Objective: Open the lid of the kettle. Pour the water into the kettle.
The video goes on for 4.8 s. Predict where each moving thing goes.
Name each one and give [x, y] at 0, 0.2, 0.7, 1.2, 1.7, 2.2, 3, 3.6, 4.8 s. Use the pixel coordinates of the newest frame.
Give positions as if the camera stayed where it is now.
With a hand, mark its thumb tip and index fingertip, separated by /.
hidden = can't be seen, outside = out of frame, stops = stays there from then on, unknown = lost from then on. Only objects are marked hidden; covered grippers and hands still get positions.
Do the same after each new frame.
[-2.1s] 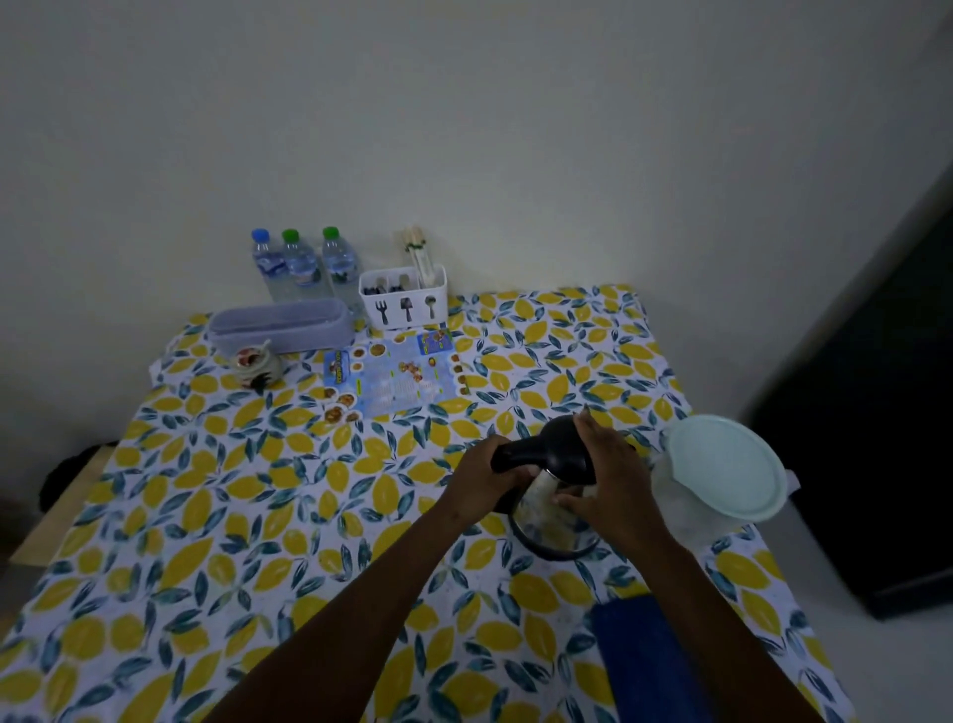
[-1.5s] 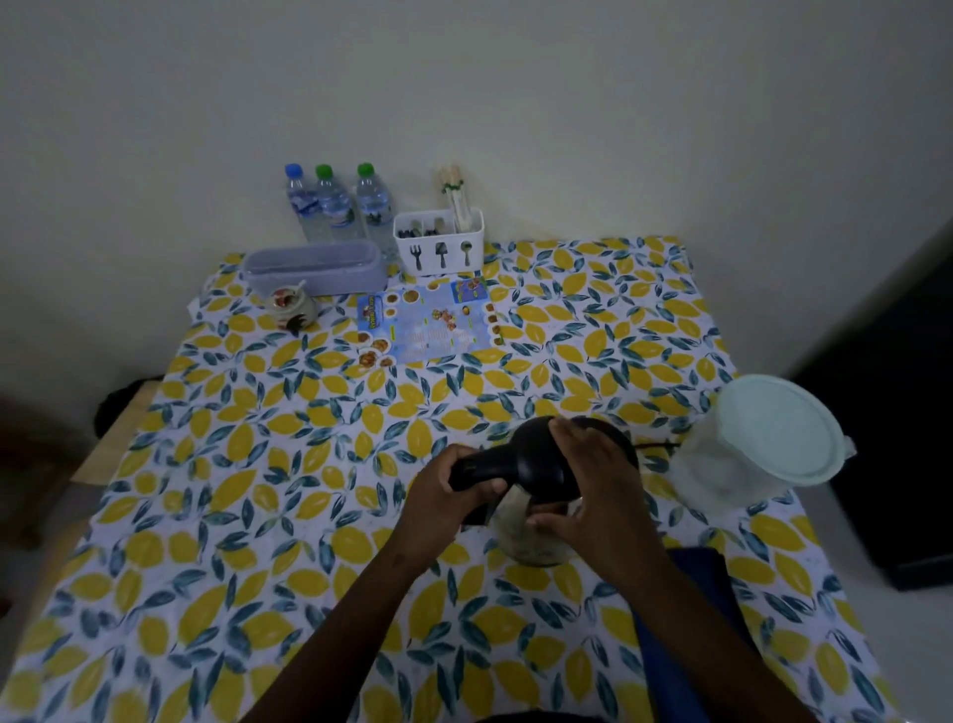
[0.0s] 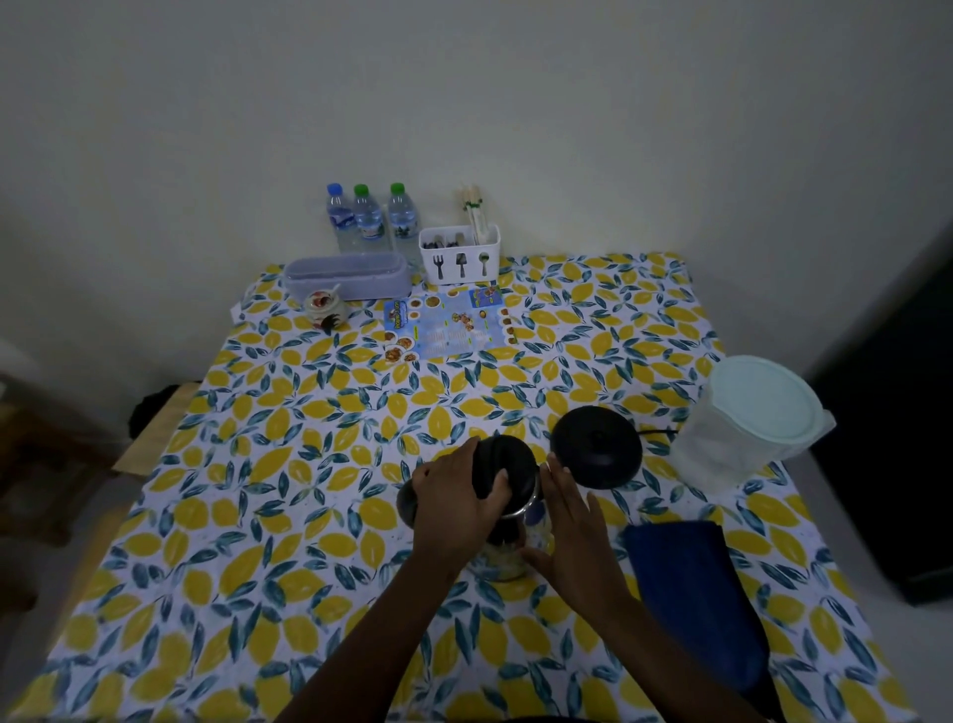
clear plastic pitcher with mint lid: [744, 425] [744, 425] [744, 425] [744, 425] [744, 425] [744, 425] [751, 425] [670, 462] [599, 462]
left hand: [503, 468]/[477, 439] [480, 457]/[474, 430] [390, 474]/[408, 458] [461, 475]/[462, 434] [656, 504]/[663, 459] [807, 435]/[792, 391] [781, 461]/[779, 401] [697, 509]/[699, 411] [622, 497]/[542, 415]
right hand: [513, 545]/[547, 466] [514, 547]/[547, 467] [508, 565]/[546, 478] [529, 558]/[556, 488] [699, 566]/[743, 525] [834, 468]/[848, 454] [801, 414]/[827, 446] [718, 420]/[766, 455] [585, 393]/[645, 407]

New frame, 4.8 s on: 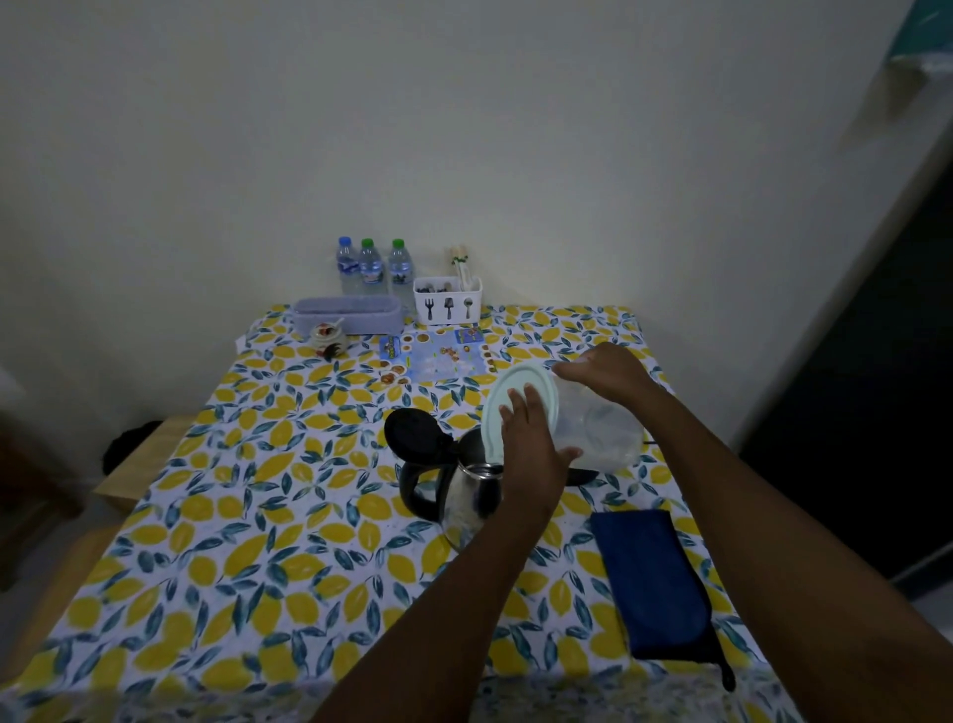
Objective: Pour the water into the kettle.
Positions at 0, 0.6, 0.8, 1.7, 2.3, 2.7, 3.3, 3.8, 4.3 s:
clear plastic pitcher with mint lid: [566, 422] [570, 416] [570, 419] [566, 415] [594, 433] [661, 434] [672, 415] [678, 419] [678, 419]
left hand: [583, 446]/[523, 387] [583, 441]/[522, 383] [582, 443]/[522, 385] [577, 441]/[519, 381] [611, 455]/[589, 384] [673, 453]/[670, 389] [689, 438]/[694, 390] [700, 437]/[700, 402] [597, 473]/[595, 439]
right hand: [554, 370]/[597, 375] [553, 364]/[594, 371] [552, 365]/[594, 377] [550, 361]/[590, 371] [616, 381]/[627, 405] [696, 396]/[709, 418] [712, 395]/[707, 409] [728, 417]/[736, 401] [614, 500]/[648, 447]

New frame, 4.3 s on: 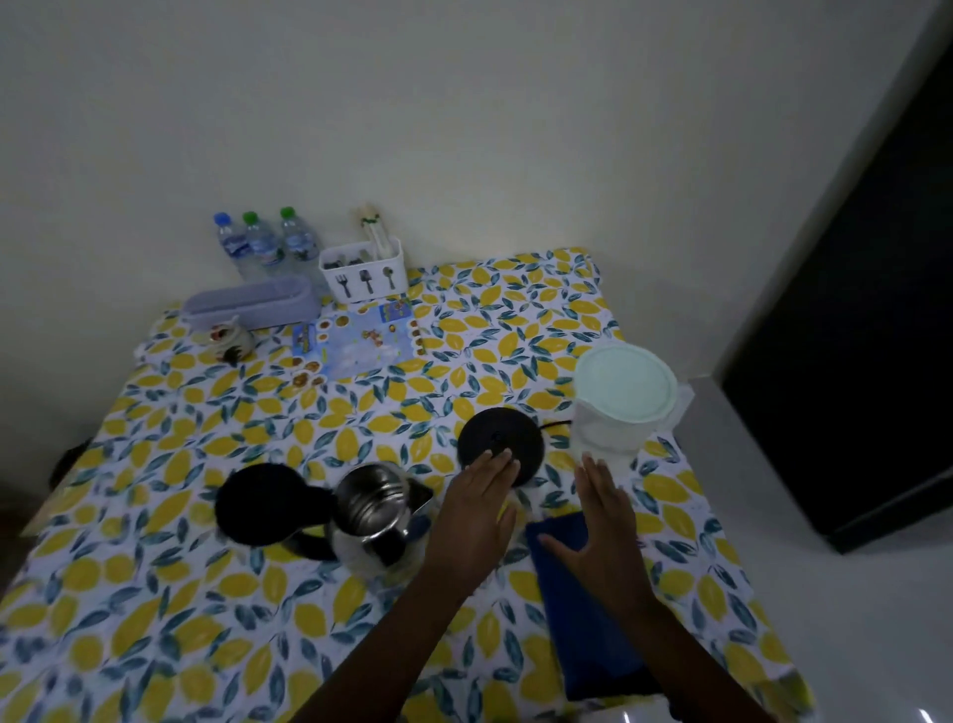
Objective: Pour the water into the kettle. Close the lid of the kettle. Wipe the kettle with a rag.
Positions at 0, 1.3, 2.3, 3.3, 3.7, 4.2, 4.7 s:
steel electric kettle with black lid and handle: [375, 522] [396, 539] [385, 528] [379, 531] [369, 545] [382, 531] [387, 526]
dark blue rag: [581, 611] [581, 611] [591, 589] [396, 499] [352, 512] [426, 492] [458, 509]
left hand: [509, 505]/[506, 462] [391, 507]/[392, 466] [525, 569]/[524, 528] [328, 530]/[312, 497] [311, 526]/[307, 510] [365, 540]/[347, 489] [373, 533]/[343, 480]
right hand: [531, 536]/[571, 464] [402, 553]/[440, 477] [558, 603]/[577, 552] [387, 469]/[373, 437] [367, 538]/[343, 503] [408, 454]/[397, 452] [450, 489]/[425, 473]

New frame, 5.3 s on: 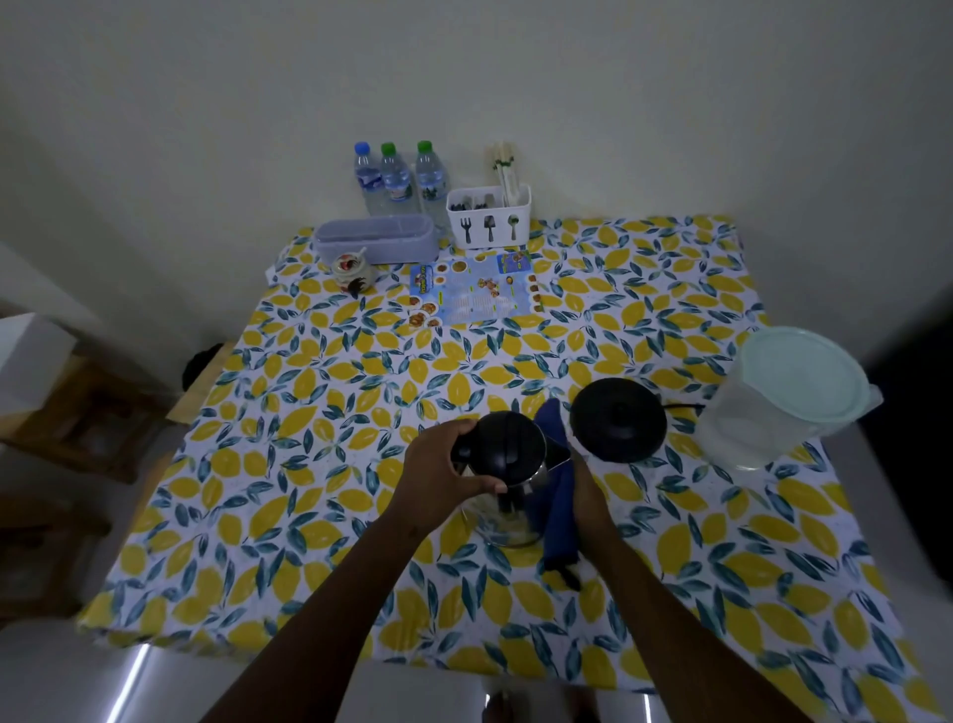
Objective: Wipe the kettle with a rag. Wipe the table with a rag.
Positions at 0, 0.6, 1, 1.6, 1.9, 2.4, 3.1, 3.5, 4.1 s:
steel electric kettle with black lid and handle: [506, 477] [510, 470] [506, 479] [515, 401] stops
dark blue rag: [557, 492] [508, 529] [533, 557] [600, 493] [583, 513] [576, 516] [510, 564] [468, 555] [558, 517]
left hand: [506, 485]/[474, 421] [491, 477]/[473, 421] [479, 479]/[456, 450] [484, 392]/[464, 386] [487, 390]/[471, 387] [453, 511]/[430, 467] [439, 627]/[394, 530] [436, 631]/[395, 531] [434, 637]/[396, 532]
right hand: [567, 461]/[548, 454] [470, 516]/[547, 515] [531, 543]/[546, 516] [579, 508]/[595, 462] [538, 521]/[566, 476] [543, 524]/[550, 489] [506, 586]/[492, 546] [458, 585]/[449, 546] [534, 522]/[537, 485]

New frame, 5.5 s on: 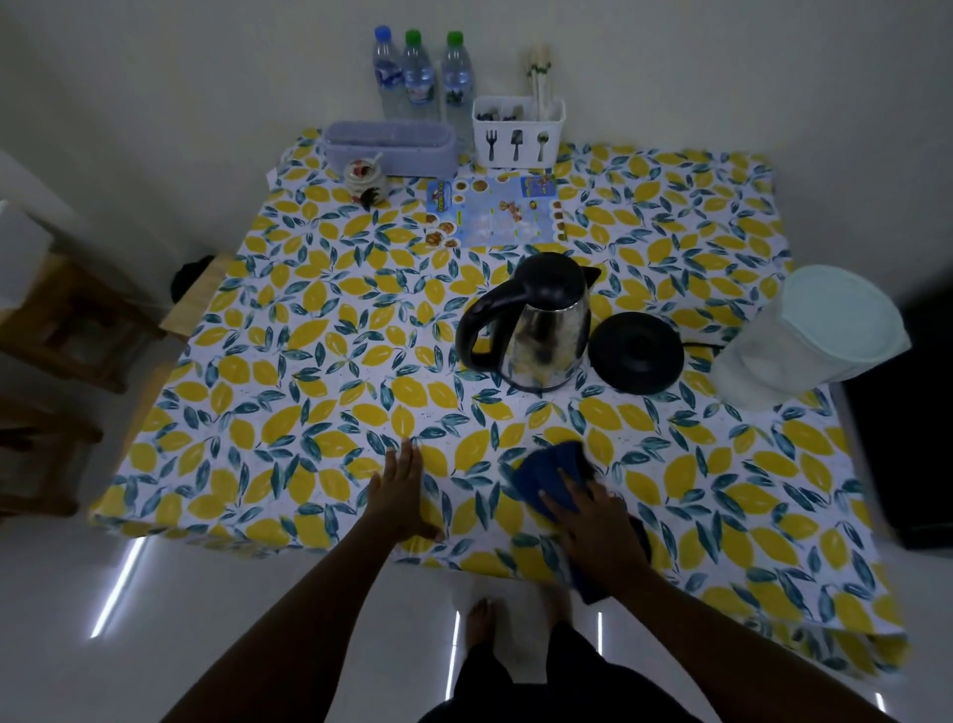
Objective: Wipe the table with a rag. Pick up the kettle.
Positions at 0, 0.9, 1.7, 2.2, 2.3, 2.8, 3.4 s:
steel electric kettle with black lid and handle: [543, 323] [543, 323] [543, 323] [537, 323] [538, 323] [629, 293] [647, 311]
dark blue rag: [572, 507] [746, 496] [731, 441] stops
left hand: [448, 538]/[413, 446] [622, 517]/[610, 455] [520, 360]/[509, 331] [514, 311]/[504, 303] [519, 305]/[506, 310] [617, 263]/[606, 254] [634, 280]/[624, 268]
right hand: [572, 543]/[558, 500] [682, 500]/[703, 470] [569, 344]/[583, 285] [535, 329]/[547, 261] [536, 330]/[549, 260] [632, 296]/[667, 225] [645, 313]/[687, 247]

